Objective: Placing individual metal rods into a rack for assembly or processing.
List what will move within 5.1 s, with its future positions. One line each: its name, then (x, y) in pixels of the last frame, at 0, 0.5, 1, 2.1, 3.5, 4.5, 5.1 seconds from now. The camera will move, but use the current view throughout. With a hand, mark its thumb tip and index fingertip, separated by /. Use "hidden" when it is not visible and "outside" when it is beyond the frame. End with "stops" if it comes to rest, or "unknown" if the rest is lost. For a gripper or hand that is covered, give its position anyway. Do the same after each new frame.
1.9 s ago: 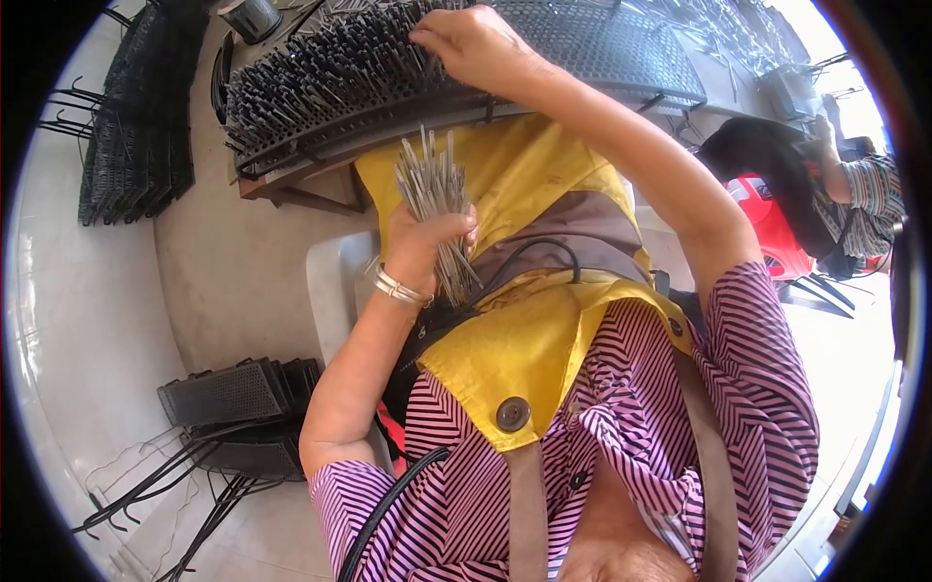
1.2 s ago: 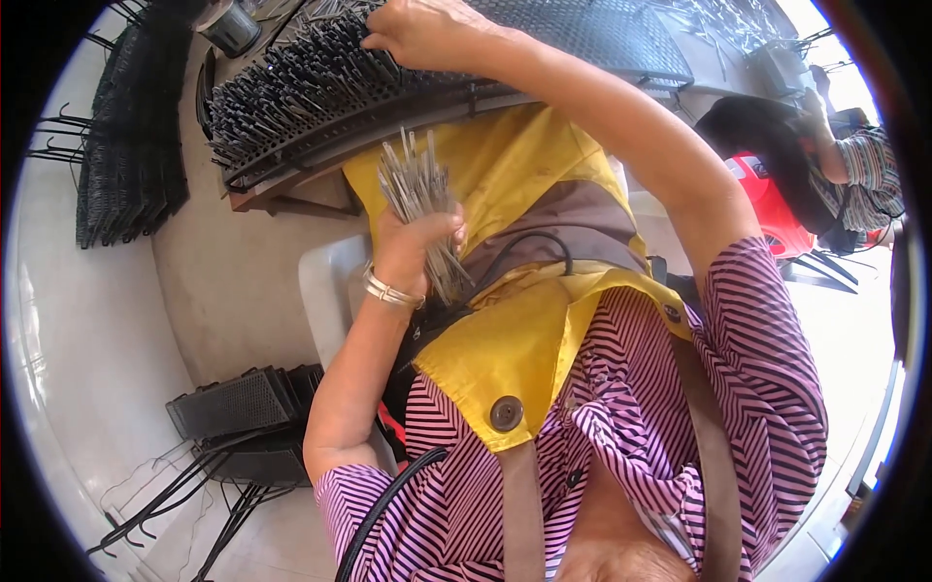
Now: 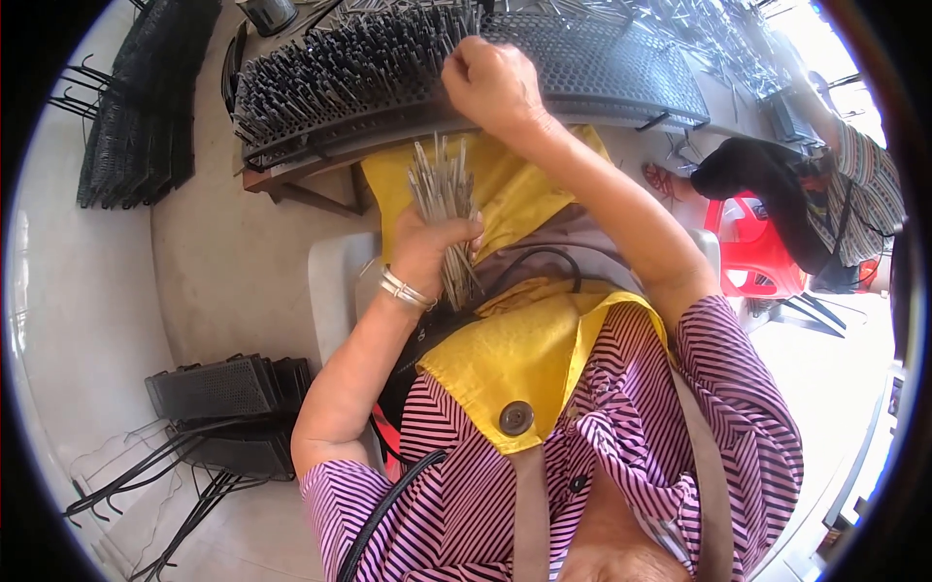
bundle of thin metal rods: (449, 218) (445, 219) (429, 229) (436, 223) (435, 222) (437, 223) (449, 224)
left hand: (476, 224)/(473, 211) (474, 221)/(472, 208) (456, 236)/(446, 207) (462, 234)/(456, 197) (465, 218)/(461, 211) (464, 219)/(459, 208) (478, 232)/(476, 218)
right hand: (446, 60)/(461, 63) (432, 46)/(449, 44) (429, 141)/(443, 132) (471, 137)/(471, 135) (460, 44)/(464, 35) (421, 99)/(437, 84) (466, 177)/(464, 169)

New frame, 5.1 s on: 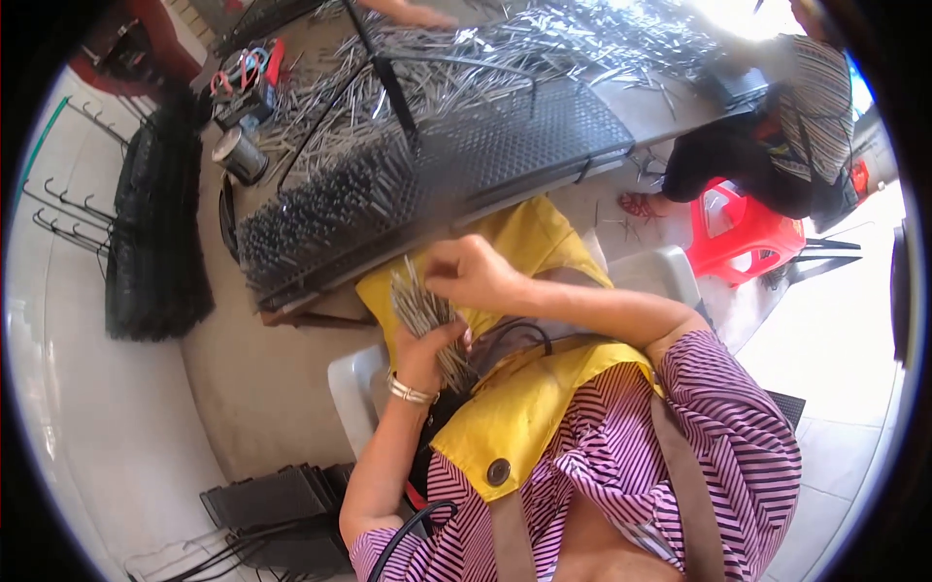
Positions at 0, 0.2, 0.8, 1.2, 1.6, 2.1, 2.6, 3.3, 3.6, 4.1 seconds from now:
bundle of thin metal rods: (433, 326) (431, 326) (426, 326) (417, 326) (418, 324) (423, 324) (422, 327) (437, 296) (453, 272) (479, 277)
thin metal rod: hidden hidden (413, 186) (377, 202) hidden hidden hidden hidden hidden hidden
thin metal rod: hidden hidden hidden hidden hidden hidden hidden (468, 270) (480, 161) (412, 132)
left hand: (458, 326)/(455, 314) (459, 329)/(452, 307) (451, 322)/(442, 296) (438, 315)/(426, 291) (438, 314)/(426, 290) (445, 316)/(433, 292) (447, 317)/(441, 301) (468, 294)/(466, 276) (485, 270)/(474, 249) (510, 275)/(502, 264)
right hand: (432, 285)/(431, 278) (432, 280)/(432, 274) (430, 155)/(435, 150) (380, 175)/(389, 165) (359, 201)/(361, 194) (344, 210)/(351, 197) (432, 304)/(435, 286) (463, 243)/(466, 245) (498, 126)/(499, 127) (405, 112)/(410, 107)

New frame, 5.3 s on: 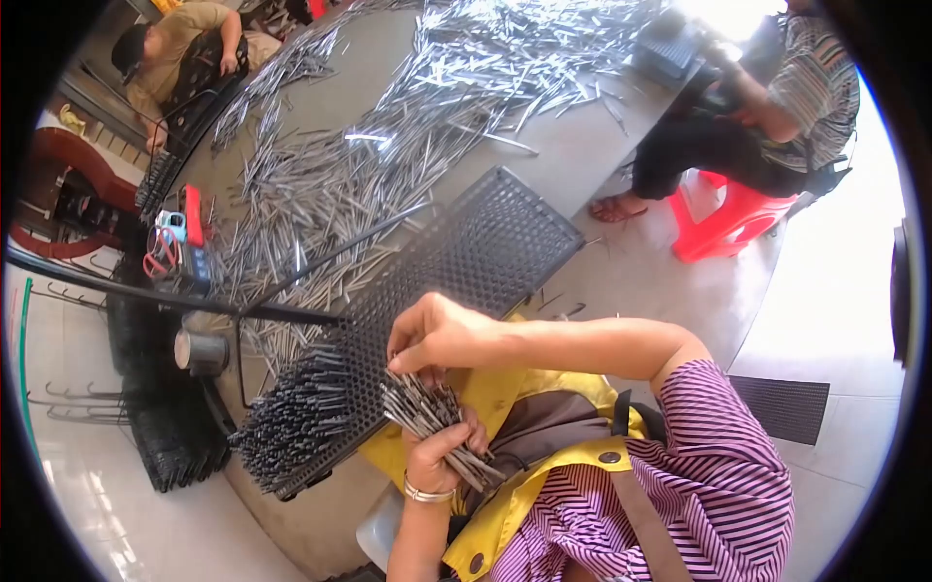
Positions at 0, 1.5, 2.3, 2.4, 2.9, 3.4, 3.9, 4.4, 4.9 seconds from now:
thin metal rod: hidden (346, 301) (340, 322) (340, 318) (326, 323) hidden hidden hidden hidden
a few thin metal rods: hidden hidden hidden hidden hidden hidden hidden (390, 365) (372, 307)
left hand: (463, 430)/(455, 396) (461, 412)/(456, 393) (465, 413)/(460, 391) (465, 413)/(459, 391) (463, 413)/(456, 393) (448, 421)/(444, 397) (466, 448)/(468, 409) (444, 419)/(436, 387) (454, 425)/(445, 395)
right hand: (395, 367)/(397, 364) (355, 270)/(349, 263) (343, 297)/(338, 291) (341, 291)/(336, 285) (315, 314)/(316, 306) (347, 351)/(360, 333) (393, 381)/(404, 387) (379, 346)/(377, 343) (370, 275)/(363, 269)

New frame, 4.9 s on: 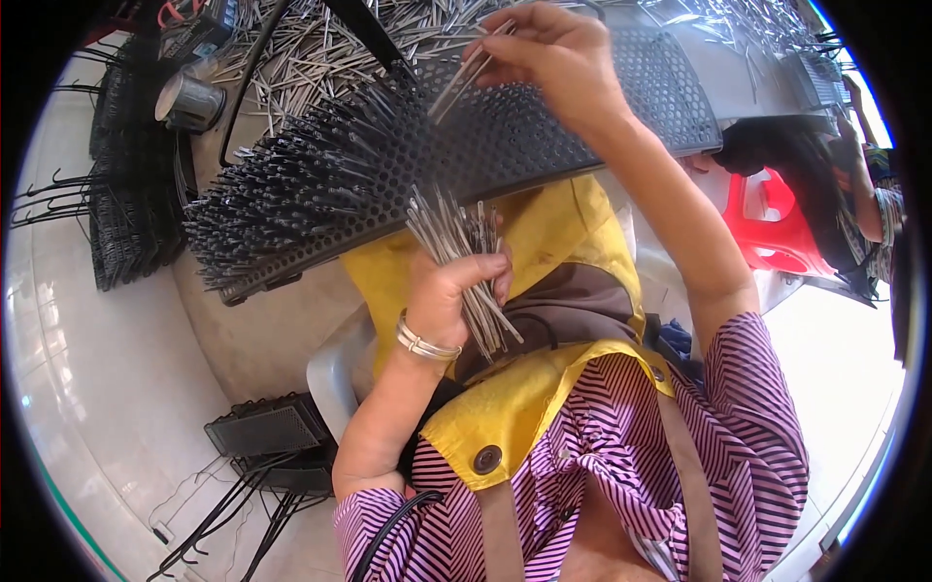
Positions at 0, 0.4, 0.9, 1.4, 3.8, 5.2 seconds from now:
a few thin metal rods: (466, 73) (419, 60) (376, 84) hidden hidden hidden
right hand: (487, 35)/(481, 25) (427, 45)/(424, 27) (387, 69)/(382, 64) (426, 163)/(436, 152) (431, 74)/(426, 59) (382, 65)/(387, 58)

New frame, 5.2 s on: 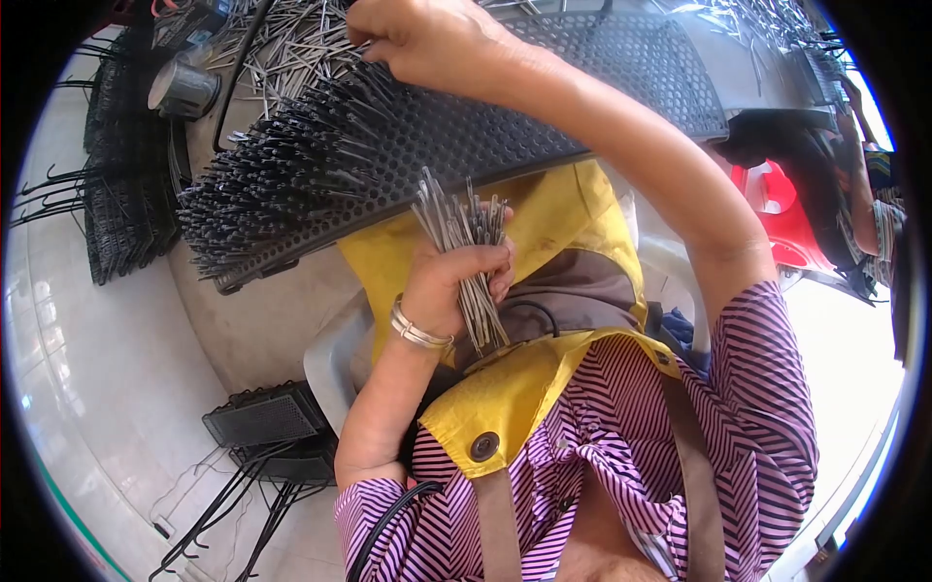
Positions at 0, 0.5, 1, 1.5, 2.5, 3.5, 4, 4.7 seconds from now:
bundle of thin metal rods: (467, 259) (469, 257) (499, 254) (483, 248) (476, 248) (463, 194) (486, 120) (473, 234)
a few thin metal rods: hidden hidden (499, 146) (495, 43) (470, 33) (469, 31) (488, 19) (441, 40)
left hand: (500, 254)/(503, 216) (501, 257)/(518, 209) (537, 256)/(542, 209) (518, 244)/(521, 211) (504, 238)/(513, 203) (514, 191)/(483, 117) (529, 103)/(504, 70) (518, 228)/(462, 130)
right hand: (387, 43)/(392, 36) (431, 145)/(438, 139) (494, 85)/(493, 97) outside/(533, 14) outside/(523, 5) outside outside (442, 10)/(461, 10)

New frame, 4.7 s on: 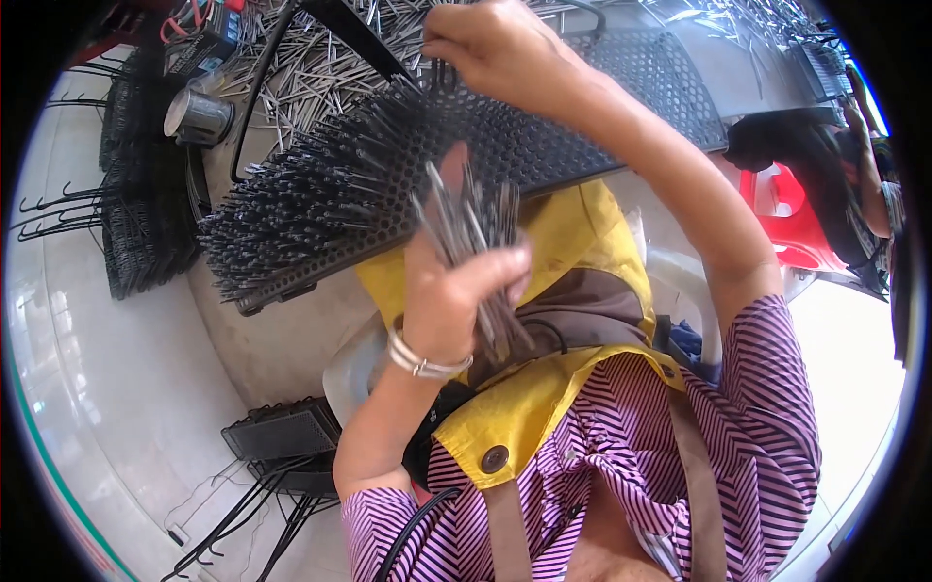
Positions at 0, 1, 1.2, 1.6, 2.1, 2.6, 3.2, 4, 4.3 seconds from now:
bundle of thin metal rods: (478, 259) (499, 337) (500, 339) (501, 337) (492, 335) (470, 304) (479, 310) (472, 315) hidden
a few thin metal rods: hidden hidden hidden hidden hidden hidden (525, 256) (463, 57) (451, 65)
left hand: (518, 253)/(465, 159) (523, 348)/(534, 310) (524, 349)/(534, 319) (526, 347)/(534, 322) (520, 339)/(523, 323) (506, 297)/(499, 272) (512, 306)/(509, 281) (500, 307)/(495, 282) unknown
right hand: (439, 43)/(456, 42) (411, 60)/(412, 55) (395, 50)/(396, 46) (383, 73)/(389, 69) (446, 74)/(463, 64) (502, 277)/(498, 256) (525, 207)/(522, 199) (495, 0)/outside (461, 14)/(474, 6)

